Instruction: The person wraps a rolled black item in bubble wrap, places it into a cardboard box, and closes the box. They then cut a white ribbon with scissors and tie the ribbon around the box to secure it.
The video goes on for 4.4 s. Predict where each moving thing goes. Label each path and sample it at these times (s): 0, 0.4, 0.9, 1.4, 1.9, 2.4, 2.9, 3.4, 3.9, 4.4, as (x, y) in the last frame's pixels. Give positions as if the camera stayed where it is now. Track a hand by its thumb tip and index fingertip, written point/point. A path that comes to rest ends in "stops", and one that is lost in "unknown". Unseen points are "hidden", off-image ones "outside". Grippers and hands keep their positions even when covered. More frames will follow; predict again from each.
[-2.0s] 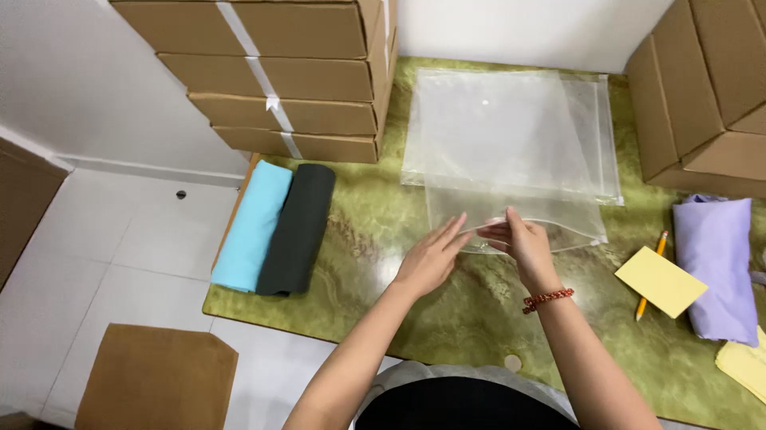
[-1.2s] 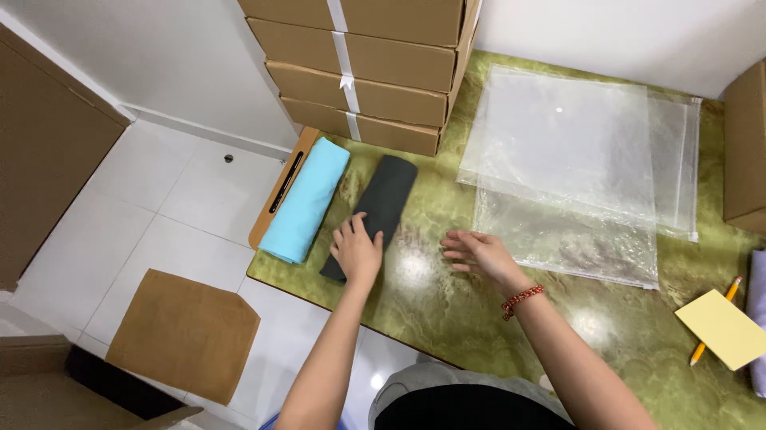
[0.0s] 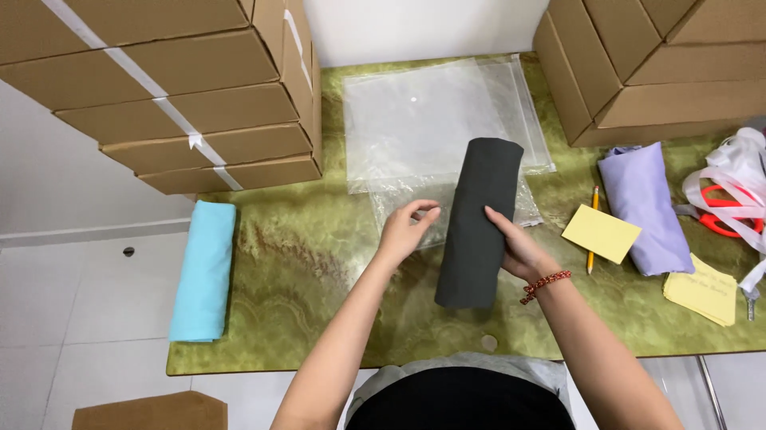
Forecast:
rolled black cloth: (480, 223) (515, 217) (522, 219) (529, 213) (448, 198) (437, 180) (438, 162) (387, 122) (402, 106) (407, 112)
clear plastic zip bag: (440, 161) (435, 159) (433, 160) (452, 153) (434, 160) (430, 173) (441, 172) (439, 174) (447, 179) (442, 190)
left hand: (442, 211)/(441, 204) (412, 253)/(412, 243) (410, 243)/(418, 240) (434, 242)/(458, 216) (426, 246)/(449, 235) (401, 235)/(374, 240) (419, 241)/(411, 230) (402, 249)/(397, 227) (413, 249)/(406, 228) (404, 262)/(395, 254)
right hand: (485, 208)/(474, 215) (517, 207)/(513, 211) (521, 213)/(515, 213) (525, 201)/(506, 200) (451, 202)/(440, 212) (440, 187)/(447, 189) (445, 168)/(460, 177) (402, 130)/(405, 136) (404, 142)/(412, 134) (449, 245)/(436, 234)

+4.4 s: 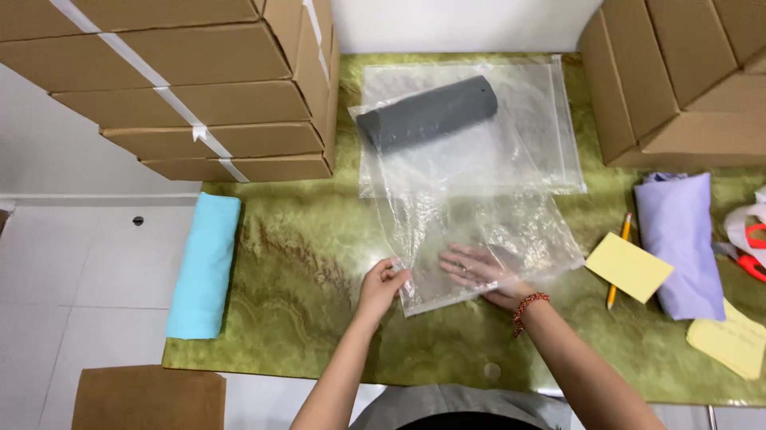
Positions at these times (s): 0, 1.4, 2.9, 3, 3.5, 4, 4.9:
rolled black cloth: (427, 115) (424, 129) (424, 139) stops
clear plastic zip bag: (457, 197) (442, 202) (438, 211) (442, 207) (440, 212) (437, 220) (435, 225)
left hand: (410, 273)/(400, 262) (431, 141)/(422, 109) (412, 243)/(391, 219) (438, 267)/(423, 236) (444, 309)/(440, 274) (543, 324)/(549, 304) (551, 312)/(548, 316)
right hand: (459, 264)/(446, 248) (430, 121)/(431, 99) (495, 227)/(505, 202) (480, 247)/(489, 220) (513, 271)/(520, 246) (563, 304)/(566, 305) (562, 312)/(560, 314)

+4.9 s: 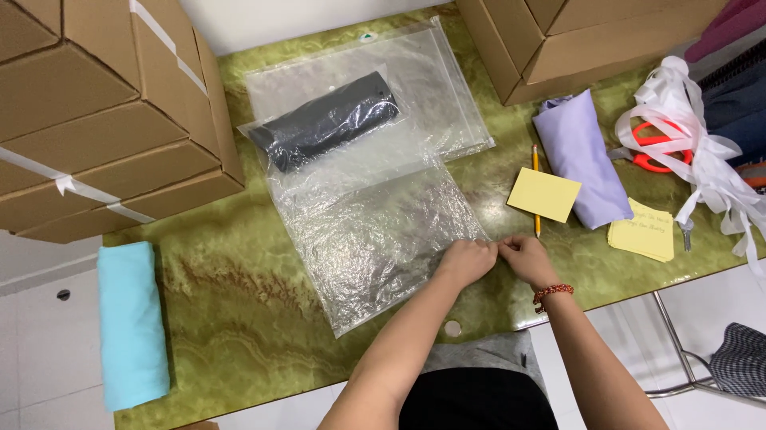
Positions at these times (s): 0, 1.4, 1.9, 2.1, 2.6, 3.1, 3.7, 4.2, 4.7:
rolled black cloth: (326, 122) (326, 122) (326, 122) (326, 122) (326, 122) (323, 118) (337, 165) (350, 182) (355, 195)
clear plastic zip bag: (361, 201) (364, 198) (363, 196) (362, 197) (366, 192) (357, 171) (361, 187) (368, 208) (372, 221)
left hand: (487, 248)/(486, 253) (410, 291)/(407, 289) (324, 337)/(317, 338) (323, 320)/(314, 319) (278, 215)/(267, 220) (257, 179)/(262, 186) (276, 242)/(279, 242) (298, 278)/(299, 284) (280, 249)/(274, 248)
right hand: (496, 246)/(497, 248) (446, 269)/(446, 280) (449, 262)/(446, 277) (435, 279)/(441, 302) (430, 161)/(438, 155) (423, 117)/(421, 129) (456, 168)/(451, 174) (455, 220)/(457, 221) (451, 200)/(458, 191)

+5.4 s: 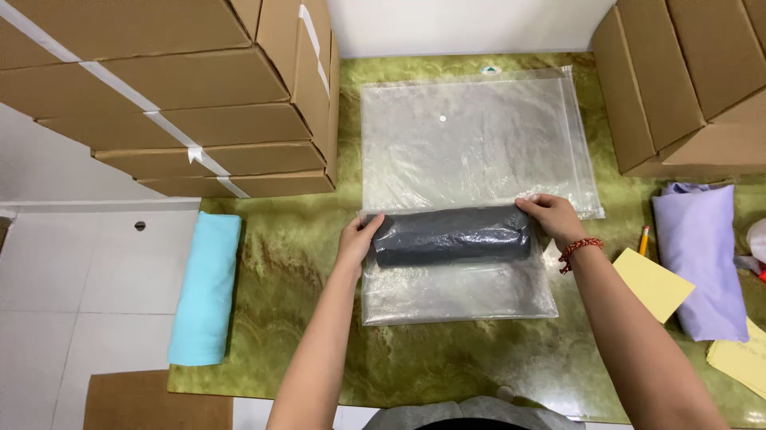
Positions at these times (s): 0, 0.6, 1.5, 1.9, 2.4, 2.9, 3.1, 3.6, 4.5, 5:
rolled black cloth: (451, 235) (454, 254) (459, 263) stops
clear plastic zip bag: (456, 260) (458, 266) (463, 267) (458, 270) (456, 272) (470, 291) stops
left hand: (390, 216)/(380, 215) (375, 216)/(372, 222) (377, 226)/(364, 215) (442, 250)/(431, 230) (415, 259)/(384, 227) (426, 313)/(410, 274) (440, 313)/(425, 275) (686, 231)/(690, 211) (747, 244)/(755, 226) (720, 201)/(648, 128)
right hand: (509, 204)/(517, 207) (523, 199)/(530, 205) (546, 204)/(550, 198) (479, 242)/(482, 227) (504, 245)/(516, 225) (482, 301)/(498, 265) (517, 302)/(544, 266) outside outside outside

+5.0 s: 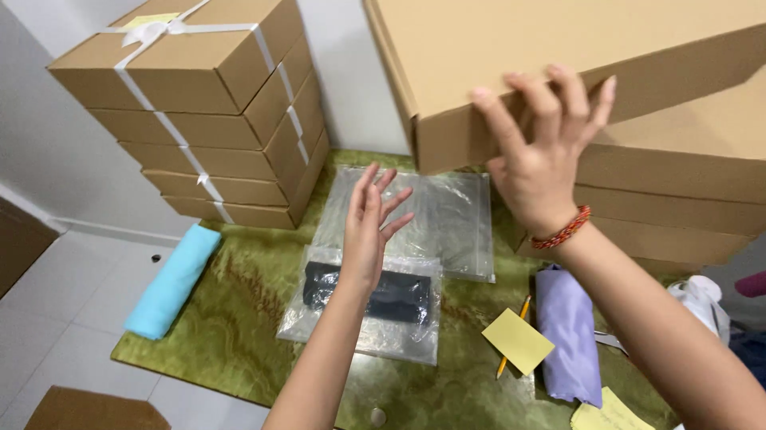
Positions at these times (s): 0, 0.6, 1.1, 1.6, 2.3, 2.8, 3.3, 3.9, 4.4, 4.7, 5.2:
rolled black cloth: (369, 293) (369, 293) (369, 293) (369, 293) (369, 293) (369, 293) (373, 299) (370, 307) (402, 375) (408, 389) (419, 318)
clear plastic zip bag: (363, 305) (363, 305) (363, 305) (363, 305) (363, 305) (363, 305) (365, 313) (373, 319) (410, 377) (415, 381) (423, 311)
brown cardboard mailer box: (563, 66) (411, 198) (423, 240) (427, 226) (412, 196) (410, 191) (412, 195) (411, 194) (407, 213) stops
left hand: (373, 189)/(377, 165) (316, 243)/(310, 234) (321, 258)/(340, 268) (302, 248)/(321, 258) (313, 255)/(315, 254) (314, 243)/(301, 237) (310, 248)/(301, 241) (302, 248)/(297, 243) (302, 278)/(299, 278) (286, 315)/(310, 321) (320, 322)/(328, 309)
right hand: (521, 143)/(480, 89) (406, 273)/(375, 242) (437, 304)/(418, 277) (431, 181)/(411, 174) (422, 128)/(421, 93) (442, 305)/(450, 299) (407, 303)/(422, 300) (403, 316)/(417, 301) (449, 377)/(446, 343) (463, 385)/(454, 355) (479, 309)/(469, 290)

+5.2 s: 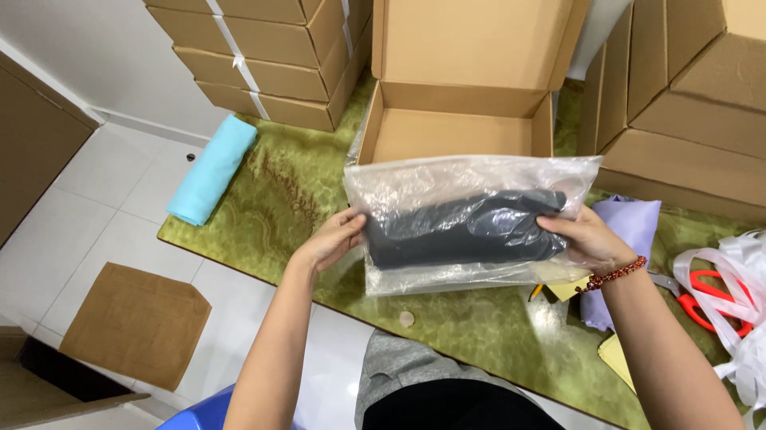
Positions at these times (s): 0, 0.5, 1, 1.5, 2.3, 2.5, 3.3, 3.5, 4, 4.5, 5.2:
rolled black cloth: (464, 229) (462, 162) (450, 171) (447, 181) (447, 181) (447, 181) hidden hidden hidden hidden hidden
clear plastic zip bag: (467, 225) (463, 172) (450, 185) (446, 194) (446, 194) (446, 194) hidden hidden hidden hidden hidden
brown cardboard mailer box: (463, 117) (463, 117) (463, 117) (461, 114) (460, 157) (459, 160) (457, 162) (455, 154) (463, 110) (472, 92) (472, 88)
left hand: (366, 217)/(373, 208) (402, 142)/(393, 150) (396, 152)/(388, 161) (389, 121)/(389, 107) (314, 165)/(326, 157) (306, 185)/(317, 177) (332, 186)/(361, 189) (307, 156)/(351, 152) (298, 65)/(341, 59) (305, 38)/(348, 36) (307, 25)/(350, 29)
right hand: (538, 224)/(529, 203) (516, 149)/(529, 131) (510, 135)/(535, 109) (544, 58)/(573, 30) (607, 156)/(622, 105) (582, 203)/(574, 188) (541, 245)/(533, 223) (561, 228)/(568, 181) (628, 101)/(608, 77) (653, 55)/(625, 44) (653, 45)/(622, 38)

